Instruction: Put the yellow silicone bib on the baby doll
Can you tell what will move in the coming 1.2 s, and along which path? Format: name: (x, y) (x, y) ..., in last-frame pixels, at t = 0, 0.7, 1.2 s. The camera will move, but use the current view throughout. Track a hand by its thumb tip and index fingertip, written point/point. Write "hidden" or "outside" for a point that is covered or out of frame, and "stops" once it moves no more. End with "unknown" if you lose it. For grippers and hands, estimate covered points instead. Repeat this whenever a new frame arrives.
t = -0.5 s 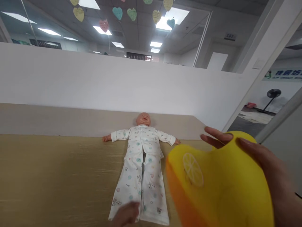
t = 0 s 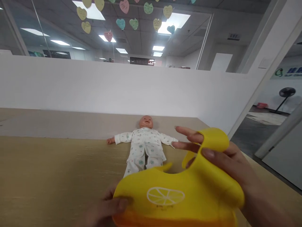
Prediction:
yellow silicone bib: (179, 192) (148, 138) (147, 136)
left hand: (128, 202)/(134, 189) (135, 123)/(137, 120) (139, 117)/(139, 118)
right hand: (202, 148)/(190, 140) (164, 117)/(160, 110) (159, 109)/(156, 111)

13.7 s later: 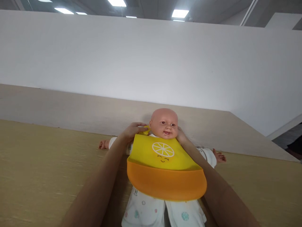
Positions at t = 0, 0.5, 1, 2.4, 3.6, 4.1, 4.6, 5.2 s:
left hand: (150, 130)/(149, 129) (149, 134)/(140, 136) (148, 128)/(146, 128) (149, 126)/(151, 127) (147, 128)/(149, 132) stops

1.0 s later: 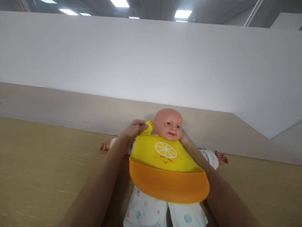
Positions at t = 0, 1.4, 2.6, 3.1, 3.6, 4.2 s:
yellow silicone bib: (168, 165) (166, 165) (161, 163) stops

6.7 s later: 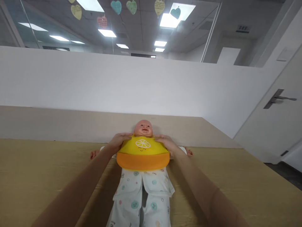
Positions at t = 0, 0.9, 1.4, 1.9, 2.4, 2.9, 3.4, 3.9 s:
left hand: (132, 139)/(133, 135) (109, 152)/(115, 148) (112, 149)/(114, 147) (111, 149)/(112, 148) (113, 193)/(122, 179) (114, 198)/(124, 169) (116, 195)/(127, 174) (114, 199)/(122, 169)
right hand: (155, 141)/(153, 136) (171, 156)/(169, 146) (173, 152)/(170, 148) (176, 150)/(173, 149) (177, 196)/(167, 176) (174, 192)/(164, 177) (171, 194)/(165, 177) (172, 197)/(164, 177)

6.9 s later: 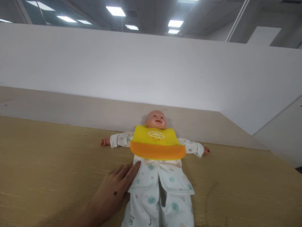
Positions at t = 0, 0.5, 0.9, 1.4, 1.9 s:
left hand: (124, 191)/(140, 164) (123, 192)/(140, 162) (119, 180)/(132, 158) (133, 124)/(133, 123) (143, 118)/(147, 120)

